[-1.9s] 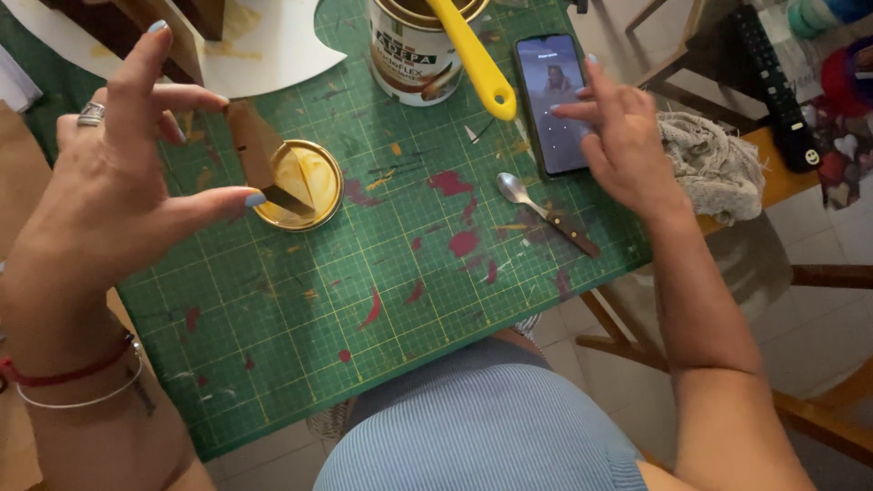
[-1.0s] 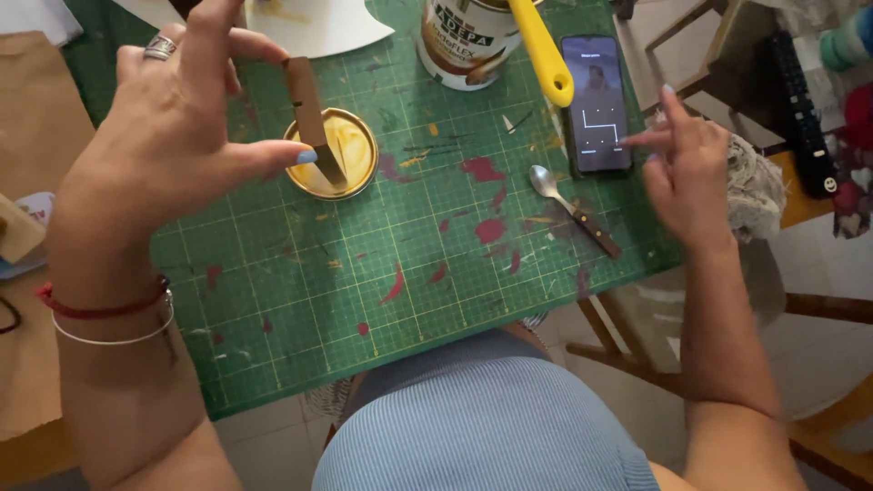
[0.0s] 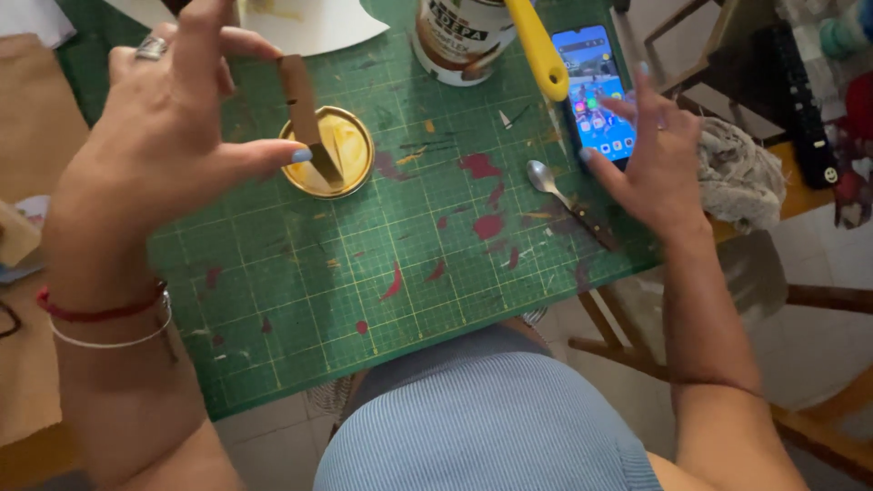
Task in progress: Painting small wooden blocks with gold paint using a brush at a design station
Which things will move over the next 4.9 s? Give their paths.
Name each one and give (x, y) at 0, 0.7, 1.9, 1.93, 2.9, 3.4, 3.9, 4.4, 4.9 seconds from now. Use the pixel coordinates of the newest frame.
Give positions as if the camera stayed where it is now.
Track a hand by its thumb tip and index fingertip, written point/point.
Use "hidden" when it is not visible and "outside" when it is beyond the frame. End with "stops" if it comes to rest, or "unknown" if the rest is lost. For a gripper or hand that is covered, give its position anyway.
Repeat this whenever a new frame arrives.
crumpled gray rag: (737, 172) (737, 172) (717, 160) (715, 161) (711, 161) (726, 161) (748, 164) stops
left hand: (290, 163)/(248, 16) (281, 161)/outside (283, 161)/outside (283, 161)/outside (283, 159)/outside (287, 157)/outside (288, 159)/outside (285, 162)/outside (284, 162)/outside
right hand: (587, 150)/(638, 72) (588, 180)/(648, 79) (680, 135)/(716, 73) (680, 139)/(711, 84) (710, 100)/(726, 128) (686, 132)/(709, 122) (662, 88)/(657, 33) (615, 76)/(613, 18) (637, 84)/(636, 20)

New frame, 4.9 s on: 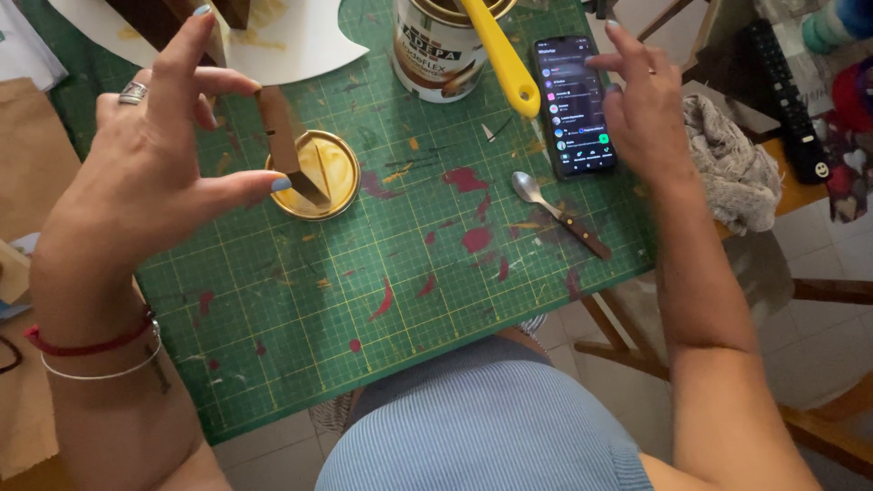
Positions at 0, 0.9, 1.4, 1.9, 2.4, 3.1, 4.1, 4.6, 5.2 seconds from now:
right hand: (618, 90)/(612, 29) (616, 172)/(610, 118) (647, 162)/(650, 112) (635, 165)/(649, 106) (621, 161)/(638, 100) (649, 160)/(656, 105) (640, 161)/(645, 107) (640, 164)/(646, 110) (625, 167)/(645, 101)

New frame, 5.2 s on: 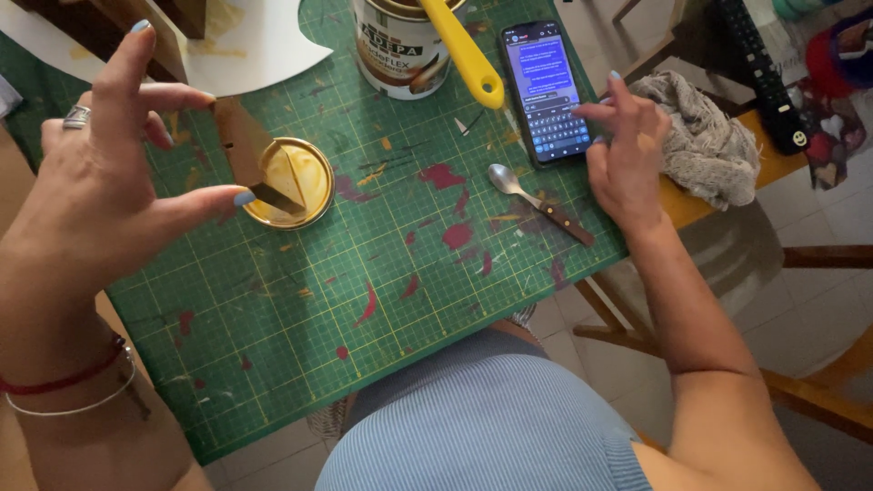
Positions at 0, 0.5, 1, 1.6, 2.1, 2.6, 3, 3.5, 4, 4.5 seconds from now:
right hand: (600, 148)/(612, 80) (597, 146)/(601, 82) (577, 139)/(612, 70) (563, 164)/(574, 100) (610, 142)/(614, 88) (563, 163)/(579, 95) (580, 153)/(593, 91) (596, 152)/(611, 88) (585, 151)/(590, 93) (591, 145)/(619, 76)

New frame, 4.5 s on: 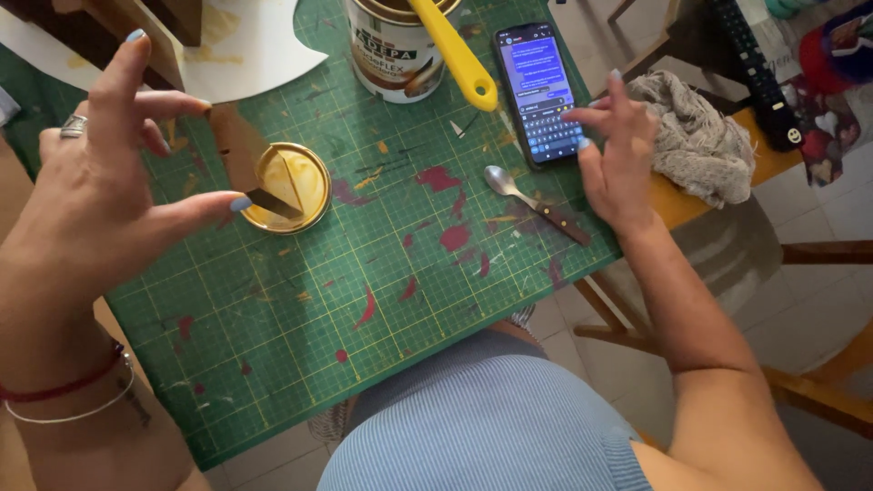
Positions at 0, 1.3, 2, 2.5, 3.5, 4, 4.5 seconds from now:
right hand: (586, 145)/(612, 76) (579, 144)/(605, 81) (584, 143)/(607, 78) (577, 146)/(600, 80) (593, 147)/(601, 89) (613, 146)/(619, 85) (578, 155)/(578, 101)

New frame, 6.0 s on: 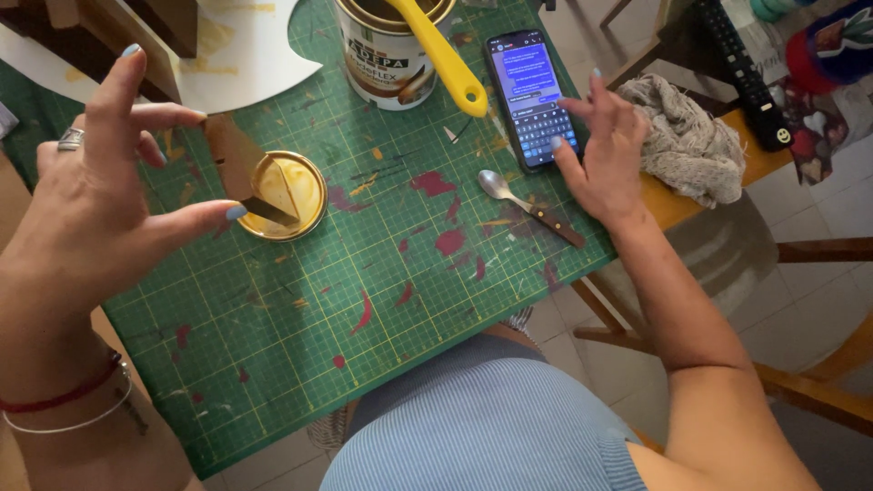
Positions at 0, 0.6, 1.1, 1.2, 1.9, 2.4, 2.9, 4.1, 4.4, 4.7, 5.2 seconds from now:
black smartphone: (533, 100) (533, 100) (534, 88) (534, 85) (533, 88) (533, 88) (533, 88) (533, 88) (533, 88) (532, 85) (535, 74)
left hand: (229, 220)/(136, 56) (229, 220)/(136, 56) (232, 220)/(136, 57) (230, 218)/(134, 55) (230, 220)/(137, 58) (229, 220)/(134, 57) (229, 221)/(138, 58) (223, 219)/(149, 49) (223, 220)/(144, 41) (229, 217)/(165, 48) (231, 219)/(160, 51)
right hand: (554, 139)/(592, 76) (527, 167)/(592, 79) (528, 158)/(593, 81) (529, 156)/(595, 81) (603, 140)/(601, 88) (609, 143)/(608, 87) (607, 140)/(601, 89) (566, 122)/(611, 58) (592, 106)/(610, 39) (521, 153)/(585, 49) (523, 129)/(592, 38)

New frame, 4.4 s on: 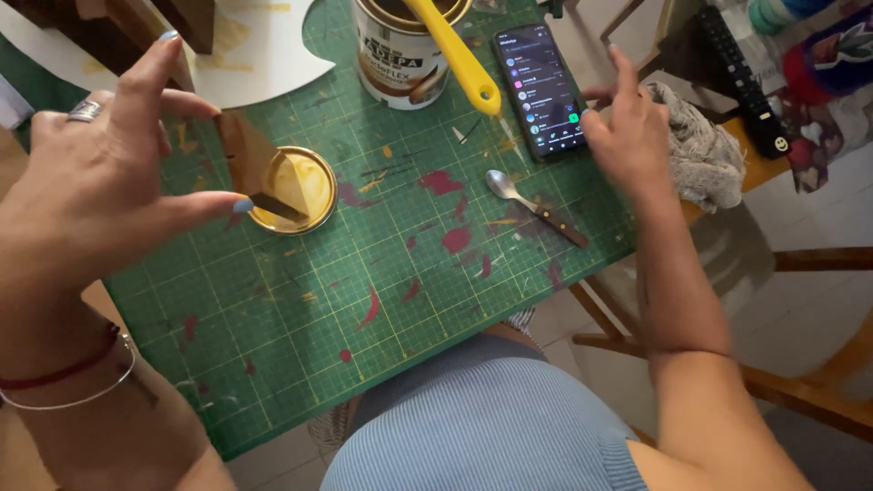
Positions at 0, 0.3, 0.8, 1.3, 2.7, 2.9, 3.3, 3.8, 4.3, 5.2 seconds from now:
left hand: (238, 213)/(170, 36) (244, 209)/(190, 43) (246, 212)/(185, 46) (243, 211)/(186, 46) (237, 214)/(180, 46) (240, 211)/(186, 46) (242, 211)/(187, 48) (232, 215)/(179, 50) stops
right hand: (597, 112)/(615, 48) (527, 156)/(591, 57) (529, 134)/(598, 47) (547, 140)/(586, 74) (579, 444)/(544, 449) (618, 396)/(608, 390) (622, 373)/(524, 365) (604, 88)/(606, 19) (604, 90)/(607, 28) (596, 91)/(593, 34)

